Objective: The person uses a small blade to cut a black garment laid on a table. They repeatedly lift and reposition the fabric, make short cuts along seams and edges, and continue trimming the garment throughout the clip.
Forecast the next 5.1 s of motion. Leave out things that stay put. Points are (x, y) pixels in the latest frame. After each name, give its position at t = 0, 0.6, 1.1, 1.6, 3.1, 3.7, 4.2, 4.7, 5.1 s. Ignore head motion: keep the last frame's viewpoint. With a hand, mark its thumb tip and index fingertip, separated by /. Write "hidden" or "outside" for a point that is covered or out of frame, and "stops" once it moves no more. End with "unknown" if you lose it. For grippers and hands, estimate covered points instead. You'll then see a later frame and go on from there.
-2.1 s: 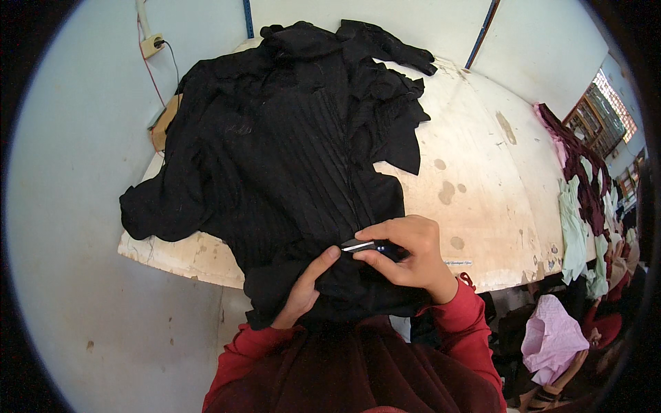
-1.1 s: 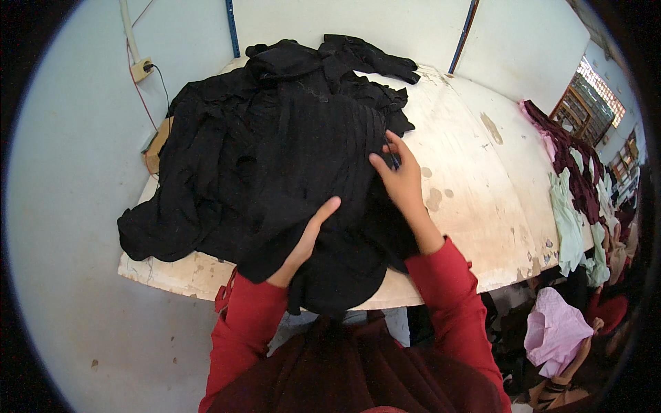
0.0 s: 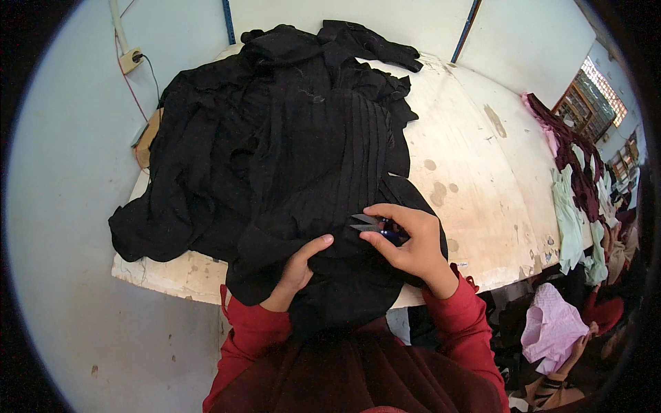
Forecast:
small blue thread snips: (380, 227) (376, 230) (373, 229) (375, 229) (375, 228) (360, 225) (377, 216) (361, 212) (372, 227)
left hand: (326, 237)/(333, 227) (327, 239)/(334, 229) (327, 239)/(333, 228) (326, 238)/(333, 227) (327, 241)/(316, 222) (328, 238)/(329, 218) (330, 238)/(328, 217) (343, 241)/(322, 215) (331, 238)/(311, 216)
right hand: (364, 234)/(368, 212) (363, 233)/(367, 216) (361, 232)/(366, 219) (361, 234)/(365, 219) (360, 233)/(367, 217) (347, 232)/(352, 216) (352, 224)/(356, 211) (340, 224)/(341, 228) (353, 234)/(359, 210)

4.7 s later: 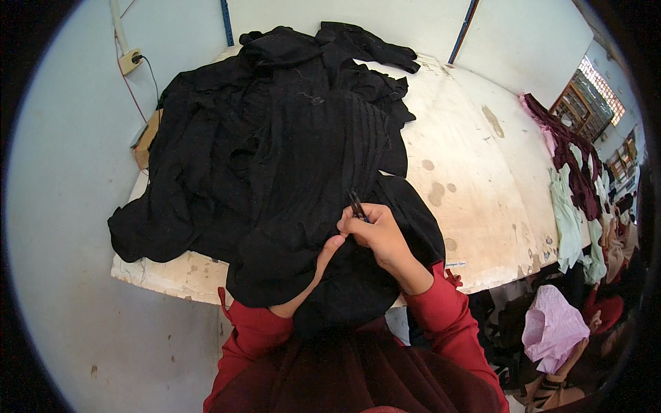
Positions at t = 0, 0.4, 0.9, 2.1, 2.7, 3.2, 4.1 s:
small blue thread snips: (359, 212) (371, 226) (367, 227) (360, 234) (381, 187) (368, 234) (376, 230)
left hand: (342, 241)/(321, 215) (330, 237)/(310, 216) (325, 241)/(317, 226) (343, 247)/(327, 222) (346, 246)/(321, 212) (346, 248)/(334, 227) (348, 252)/(326, 218)
right hand: (339, 223)/(340, 227) (352, 234)/(358, 210) (351, 234)/(357, 217) (345, 238)/(350, 224) (356, 195)/(361, 172) (357, 238)/(360, 226) (358, 236)/(363, 210)

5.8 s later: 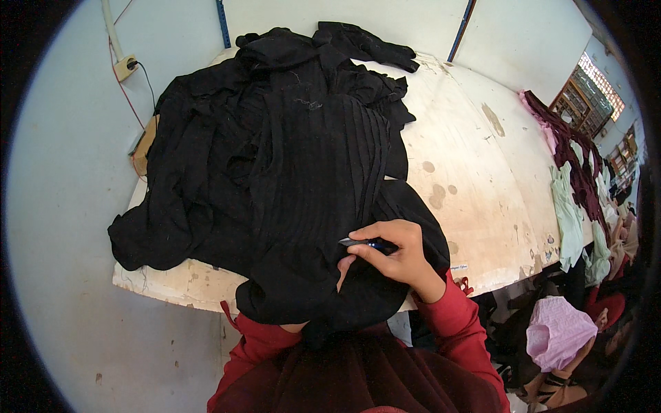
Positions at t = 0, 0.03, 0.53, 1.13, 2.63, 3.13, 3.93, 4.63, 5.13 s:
black pleated garment: (323, 210) (324, 209) (325, 205) (324, 205) (324, 206) (323, 207) (328, 204) (332, 209) (336, 214)
small blue thread snips: (368, 243) (368, 242) (385, 214) (402, 220) (361, 254) (362, 254) (368, 239) (366, 270) (402, 232)
left hand: (345, 257)/(329, 234) (345, 257)/(330, 233) (346, 253)/(324, 223) (347, 255)/(324, 227) (337, 258)/(323, 232) (335, 259)/(318, 231) (351, 259)/(332, 223) (335, 378)/(345, 348) (328, 277)/(284, 229)
right hand: (351, 249)/(352, 235) (352, 248)/(353, 234) (371, 209)/(363, 194) (380, 225)/(382, 200) (345, 252)/(344, 243) (345, 250)/(344, 240) (353, 228)/(354, 217) (340, 270)/(354, 250) (384, 238)/(390, 202)

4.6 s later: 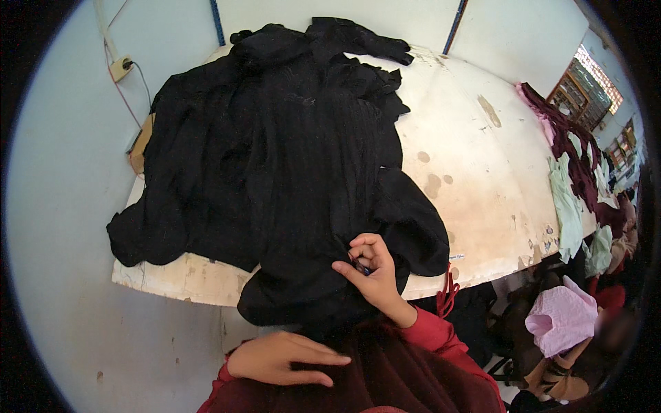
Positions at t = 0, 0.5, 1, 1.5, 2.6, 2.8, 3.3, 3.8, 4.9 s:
black pleated garment: (322, 204) (328, 210) (330, 212) (331, 212) (331, 207) (330, 207) (330, 206) (330, 207) (332, 213)
small blue thread snips: (358, 264) (396, 226) (373, 252) (370, 253) (354, 234) (354, 234) (346, 232) (349, 232) (372, 248)
left hand: (330, 375)/(339, 344) (322, 273)/(277, 226) (334, 254)/(323, 229) (343, 252)/(329, 239) (327, 230)/(324, 236) (326, 228)/(323, 233) (322, 225)/(321, 229) (323, 226)/(322, 231) (335, 259)/(326, 251)
right hand: (332, 266)/(346, 245) (377, 232)/(383, 196) (357, 252)/(353, 226) (356, 261)/(359, 230) (344, 241)/(348, 233) (346, 240)/(349, 232) (334, 242)/(339, 231) (338, 241)/(343, 231) (360, 259)/(365, 234)

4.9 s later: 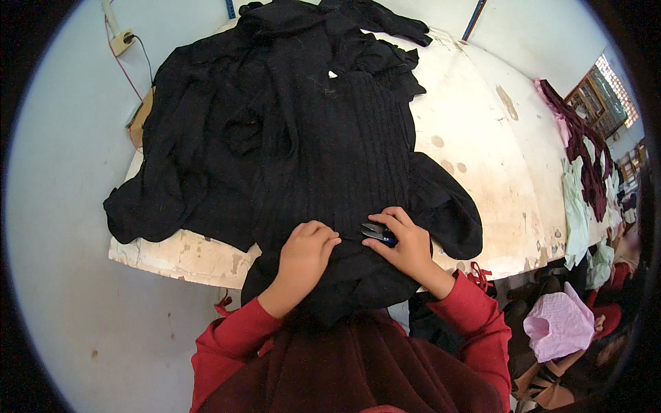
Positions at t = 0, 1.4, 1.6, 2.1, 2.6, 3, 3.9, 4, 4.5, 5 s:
small blue thread snips: (380, 233) (358, 225) (356, 224) (362, 226) (359, 227) (360, 252) (355, 238) (355, 239) (361, 237) (351, 237)
left hand: (340, 242)/(331, 233) (325, 220)/(326, 219) (326, 220)/(327, 217) (324, 222)/(327, 219) (320, 220)/(324, 217) (289, 213)/(286, 194) (323, 234)/(323, 231) (323, 233)/(323, 230) (326, 244)/(323, 240) (321, 234)/(320, 231)
right hand: (366, 244)/(374, 218) (348, 233)/(351, 223) (347, 233)/(351, 222) (350, 233)/(353, 224) (350, 234)/(355, 223) (350, 260)/(351, 243) (341, 247)/(348, 233) (341, 245)/(347, 233) (345, 244)/(350, 230) (340, 244)/(346, 234)

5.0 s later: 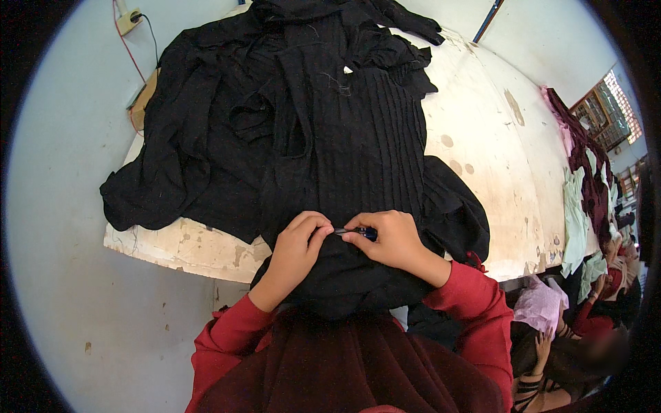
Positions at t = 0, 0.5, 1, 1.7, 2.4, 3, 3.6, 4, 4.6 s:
small blue thread snips: (357, 232) (352, 229) (360, 224) (357, 229) (358, 223) (367, 232) (344, 225) (344, 226) (369, 197)
left hand: (327, 228)/(326, 224) (321, 221)/(321, 221) (321, 234)/(319, 229) (319, 232)/(318, 228) (277, 209)/(275, 200) (314, 234)/(310, 232) (310, 219)/(308, 219) (311, 219)/(309, 219) (277, 202)/(265, 189)
right hand: (346, 239)/(352, 229) (338, 237)/(345, 227) (342, 231)/(348, 220) (342, 238)/(347, 225) (343, 230)/(349, 219) (350, 244)/(355, 225) (331, 233)/(337, 222) (332, 232)/(338, 223) (352, 199)/(361, 186)

